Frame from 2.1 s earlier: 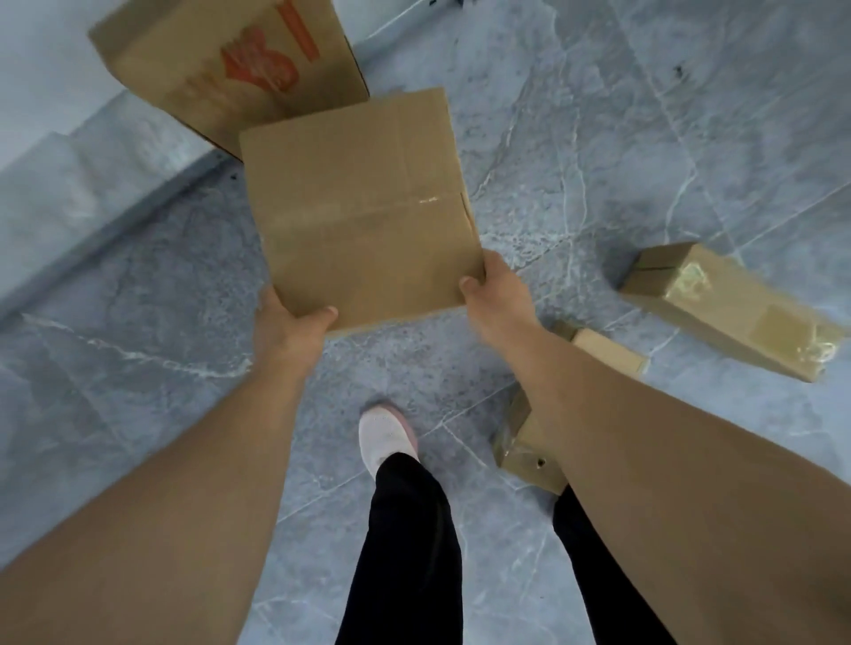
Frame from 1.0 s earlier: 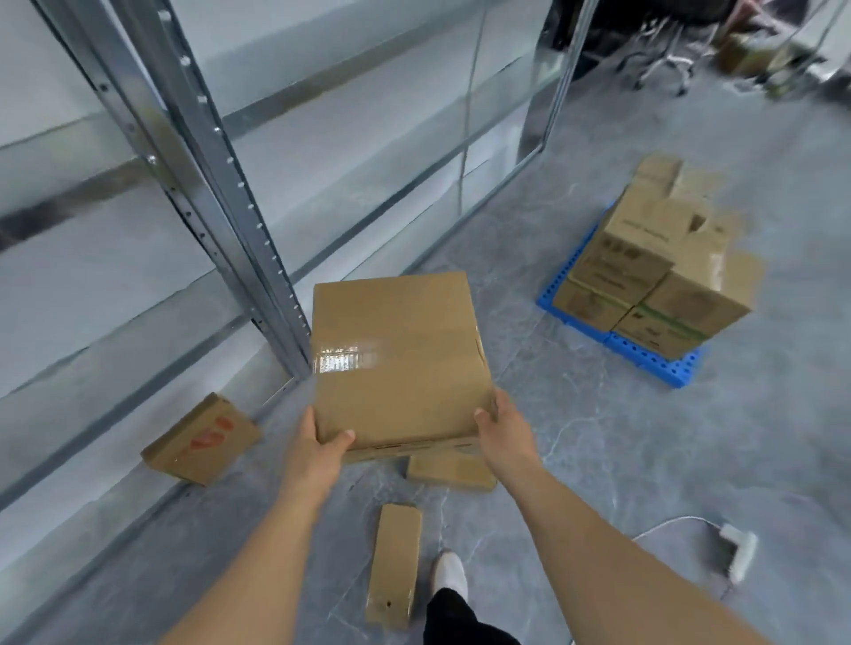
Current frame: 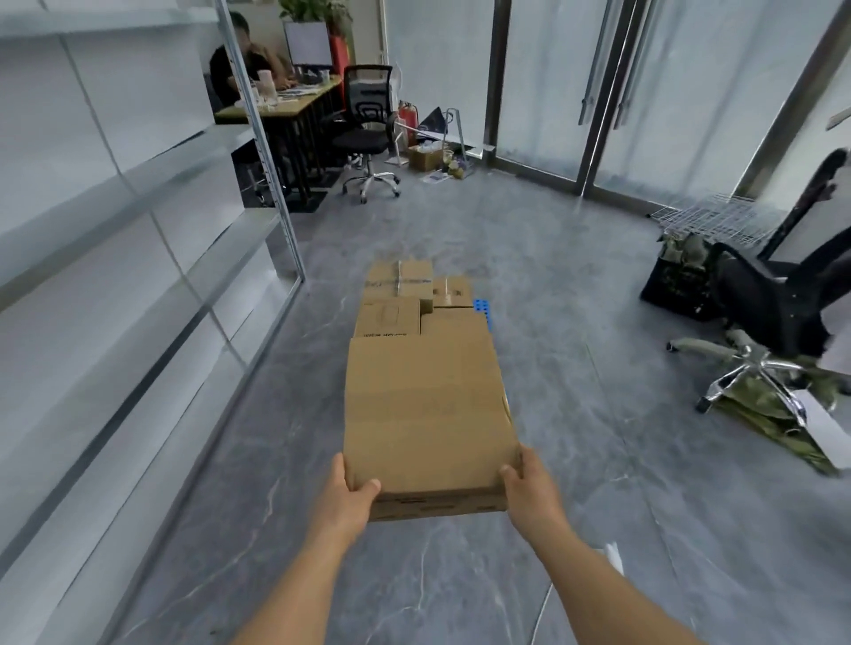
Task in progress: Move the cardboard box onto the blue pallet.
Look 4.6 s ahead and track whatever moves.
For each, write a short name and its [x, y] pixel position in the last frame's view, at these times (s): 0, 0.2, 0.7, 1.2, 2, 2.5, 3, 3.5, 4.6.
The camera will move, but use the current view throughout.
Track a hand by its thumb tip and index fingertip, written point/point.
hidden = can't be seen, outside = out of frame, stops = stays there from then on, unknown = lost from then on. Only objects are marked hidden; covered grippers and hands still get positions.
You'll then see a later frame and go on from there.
large square cardboard box: [428, 419] [460, 374] [487, 282] [502, 228] [583, 195] [542, 192] [509, 211] [495, 238] [480, 269]
left hand: [375, 474]/[340, 447] [410, 425]/[381, 401] [446, 320]/[422, 307] [467, 265]/[448, 255] [556, 230]/[529, 229] [528, 229]/[509, 233] [508, 246]/[487, 254] [513, 271]/[498, 280] [489, 297]/[482, 309]
right hand: [505, 463]/[507, 443] [527, 421]/[528, 406] [537, 329]/[541, 323] [544, 272]/[548, 267] [618, 222]/[616, 220] [575, 211]/[572, 210] [536, 226]/[531, 227] [508, 242]/[498, 243] [485, 266]/[484, 265]

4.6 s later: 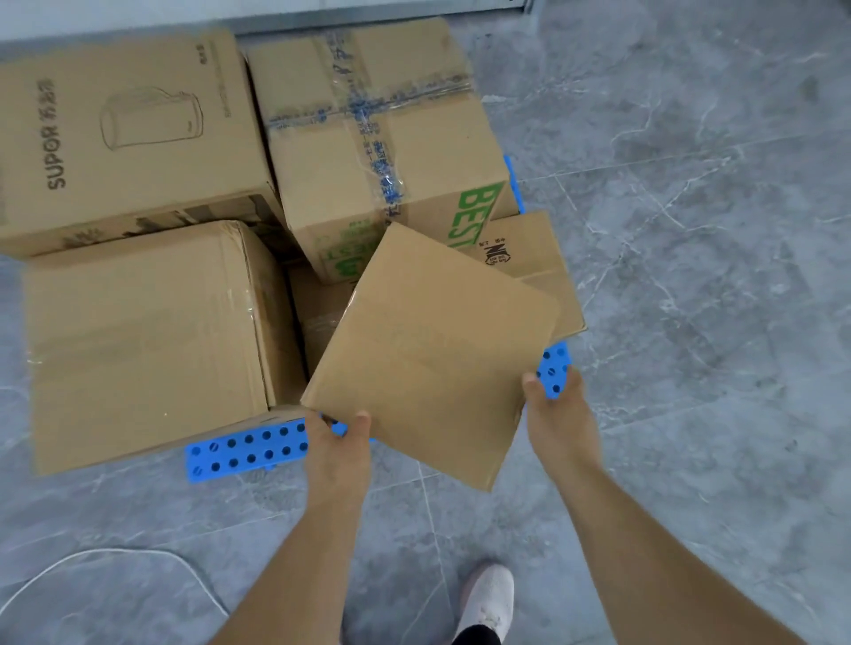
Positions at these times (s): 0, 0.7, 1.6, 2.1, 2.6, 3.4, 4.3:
large square cardboard box: [432, 352] [409, 327] [367, 287] [362, 288] [356, 273] stops
left hand: [362, 410]/[328, 394] [357, 396]/[337, 341] [282, 357]/[274, 309] [281, 362]/[274, 313] [243, 428]/[211, 366] unknown
right hand: [529, 370]/[565, 362] [513, 355]/[511, 359] [465, 337]/[473, 316] [466, 329]/[479, 303] [429, 409]/[464, 372] unknown

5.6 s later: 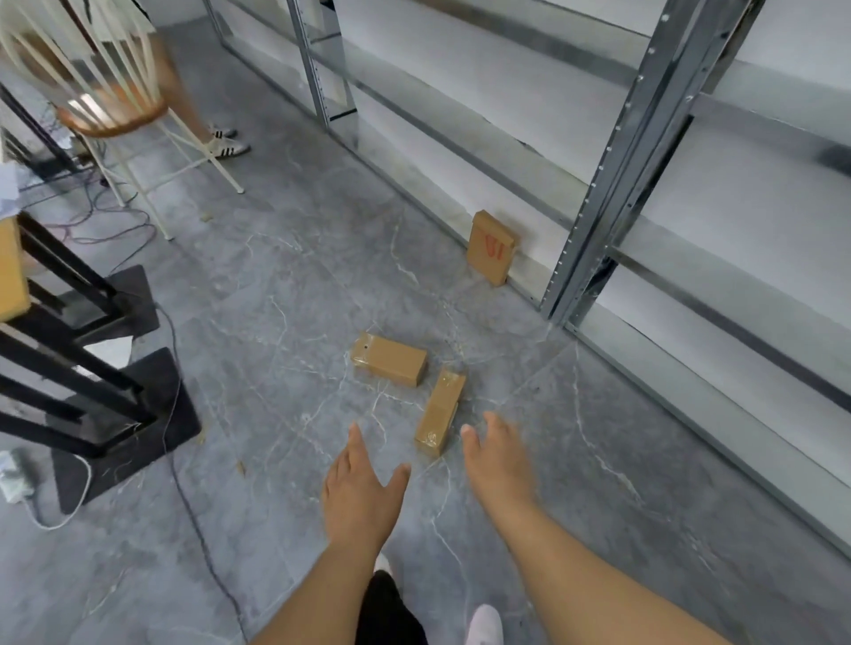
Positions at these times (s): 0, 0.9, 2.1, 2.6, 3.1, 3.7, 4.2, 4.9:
long narrow taped cardboard box: [440, 412] [440, 412] [448, 390] [486, 354] [542, 402] outside outside hidden
left hand: [403, 457]/[345, 420] [405, 377]/[389, 367] [435, 389]/[440, 378] [470, 350]/[482, 336] [500, 399]/[527, 388] outside outside unknown
right hand: [471, 420]/[487, 407] [457, 383]/[464, 393] [459, 399]/[457, 391] [497, 367]/[502, 356] [517, 436]/[531, 425] outside outside unknown

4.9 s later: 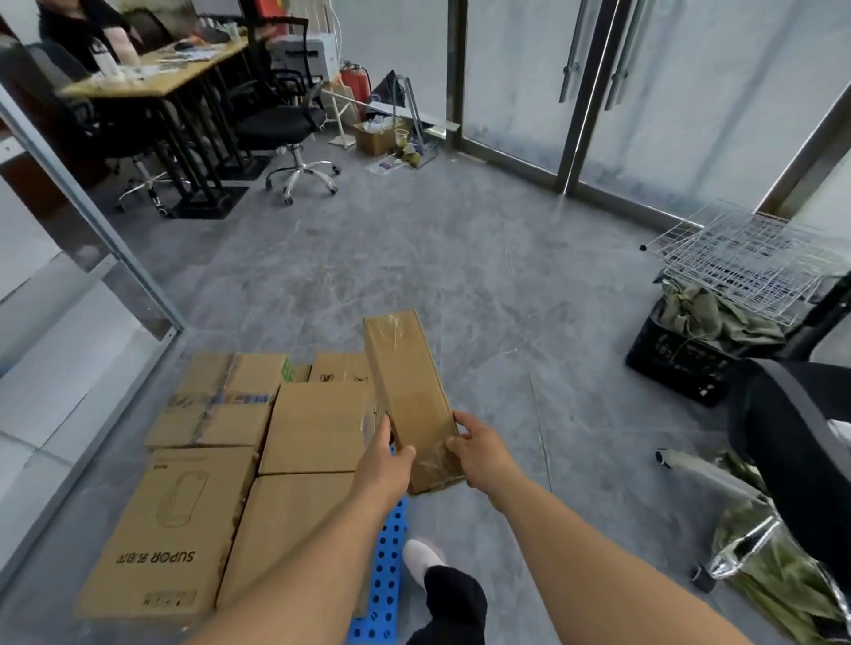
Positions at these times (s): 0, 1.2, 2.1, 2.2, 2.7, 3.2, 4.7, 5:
long narrow taped cardboard box: [412, 399] [351, 271] [349, 331] [346, 332] [324, 348] [326, 352] [329, 343] [326, 331]
left hand: [410, 443]/[392, 407] [369, 284]/[343, 291] [367, 339]/[346, 346] [363, 341]/[342, 347] [343, 354]/[323, 361] [352, 357]/[334, 367] [347, 358]/[328, 372] [338, 342]/[318, 361]
right hand: [452, 438]/[448, 412] [382, 267]/[368, 269] [376, 325]/[366, 328] [373, 326]/[360, 330] [350, 340]/[339, 340] [354, 344]/[337, 344] [349, 339]/[340, 333] [341, 321]/[329, 316]

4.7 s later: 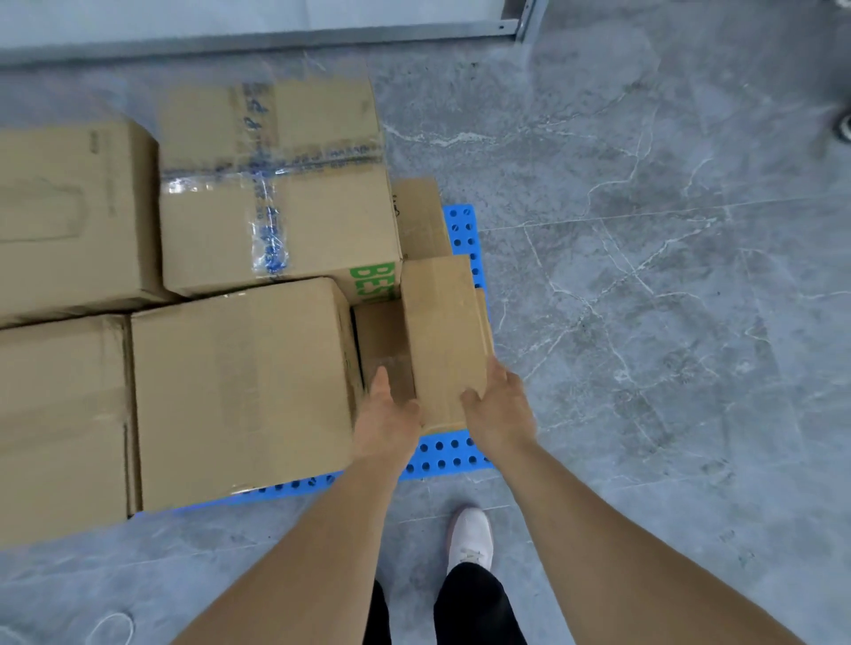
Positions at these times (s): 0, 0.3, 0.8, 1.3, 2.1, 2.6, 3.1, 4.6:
left hand: [407, 402]/[379, 360] [325, 454]/[272, 397] outside unknown
right hand: [467, 386]/[492, 350] [424, 426]/[459, 359] outside unknown

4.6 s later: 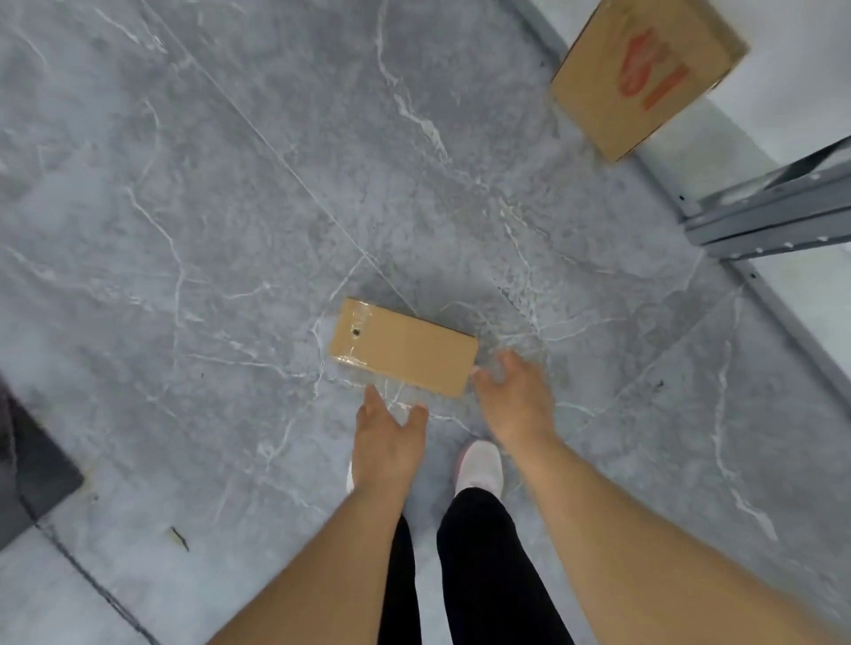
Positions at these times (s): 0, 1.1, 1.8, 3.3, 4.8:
small cardboard box with a hole: [404, 347] [443, 350] outside hidden hidden
left hand: [416, 396]/[363, 379] [430, 400]/[403, 366] unknown
right hand: [477, 367]/[489, 358] [497, 384]/[502, 380] outside unknown

